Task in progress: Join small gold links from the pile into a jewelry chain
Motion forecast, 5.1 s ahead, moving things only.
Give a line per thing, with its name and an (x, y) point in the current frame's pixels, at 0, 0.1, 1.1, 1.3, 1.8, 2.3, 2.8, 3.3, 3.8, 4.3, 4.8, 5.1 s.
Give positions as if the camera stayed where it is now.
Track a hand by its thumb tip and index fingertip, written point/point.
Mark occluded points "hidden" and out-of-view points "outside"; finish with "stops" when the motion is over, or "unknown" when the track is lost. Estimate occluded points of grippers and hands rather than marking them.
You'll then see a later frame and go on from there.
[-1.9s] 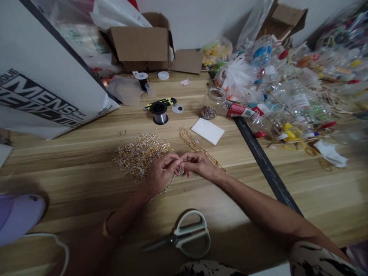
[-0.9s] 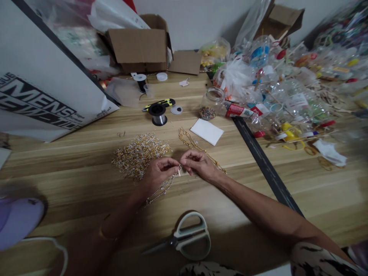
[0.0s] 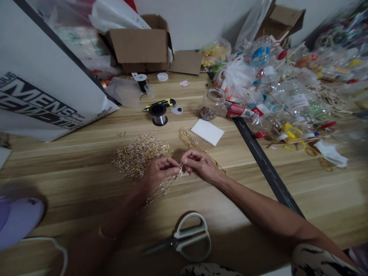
left hand: (181, 170)/(178, 169) (181, 170)/(177, 168) (180, 167)/(181, 169) (181, 169)/(181, 170) (181, 170)/(180, 172) (182, 171)/(181, 172) (182, 170)/(180, 171) (181, 169)/(178, 170) (181, 167)/(178, 169) (179, 166)/(177, 167) (177, 163)/(175, 164) (176, 162)/(173, 163)
right hand: (183, 161)/(183, 162) (183, 161)/(183, 163) (182, 164)/(182, 165) (182, 164)/(182, 165) (182, 166)/(182, 167) (181, 167)/(182, 167) (182, 163)/(184, 161) (182, 163)/(183, 163) (181, 165)/(183, 165) (182, 163)/(182, 164) (181, 165)/(180, 164) (179, 167)/(179, 167)

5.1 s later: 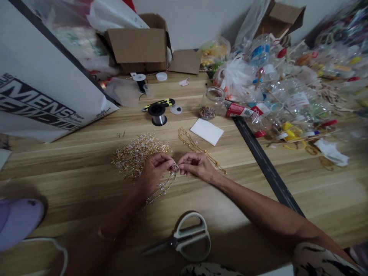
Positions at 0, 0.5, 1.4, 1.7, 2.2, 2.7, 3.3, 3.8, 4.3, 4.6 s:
left hand: (175, 162)/(173, 163) (175, 162)/(173, 163) (178, 166)/(177, 169) (179, 167)/(179, 170) (180, 169)/(177, 169) (180, 168)/(175, 167) (177, 163)/(176, 164) (171, 157)/(172, 159) (174, 160)/(173, 164) (173, 159)/(171, 163)
right hand: (178, 167)/(178, 167) (178, 168)/(178, 169) (179, 165)/(181, 168) (180, 164)/(181, 166) (181, 165)/(180, 167) (182, 165)/(180, 167) (183, 162)/(184, 164) (187, 158)/(185, 160) (183, 161)/(183, 162) (182, 163)/(181, 165)

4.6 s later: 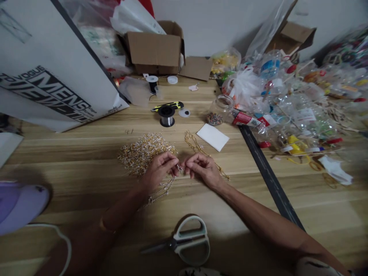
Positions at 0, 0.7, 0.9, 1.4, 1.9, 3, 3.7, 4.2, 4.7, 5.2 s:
left hand: (180, 160)/(177, 163) (182, 163)/(178, 166) (181, 164)/(179, 166) (183, 167)/(181, 169) (182, 163)/(179, 166) (184, 168)/(181, 168) stops
right hand: (189, 165)/(187, 167) (184, 169)/(186, 168) (181, 175)/(182, 171) (182, 174)/(184, 174) (184, 171)/(185, 172) (183, 169)/(186, 170) (184, 168)/(186, 169) (184, 168)/(186, 170) (184, 168)/(186, 170) (184, 168)/(183, 165)

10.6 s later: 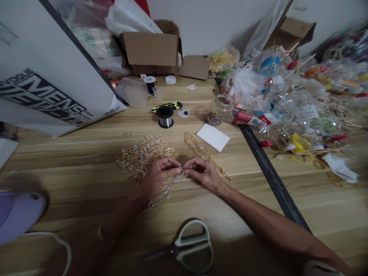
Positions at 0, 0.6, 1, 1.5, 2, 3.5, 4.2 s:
left hand: (182, 171)/(180, 168) (183, 169)/(182, 171) (183, 168)/(183, 171) (181, 165)/(183, 169) (183, 169)/(183, 167) (180, 164)/(183, 163) (180, 163)/(179, 167)

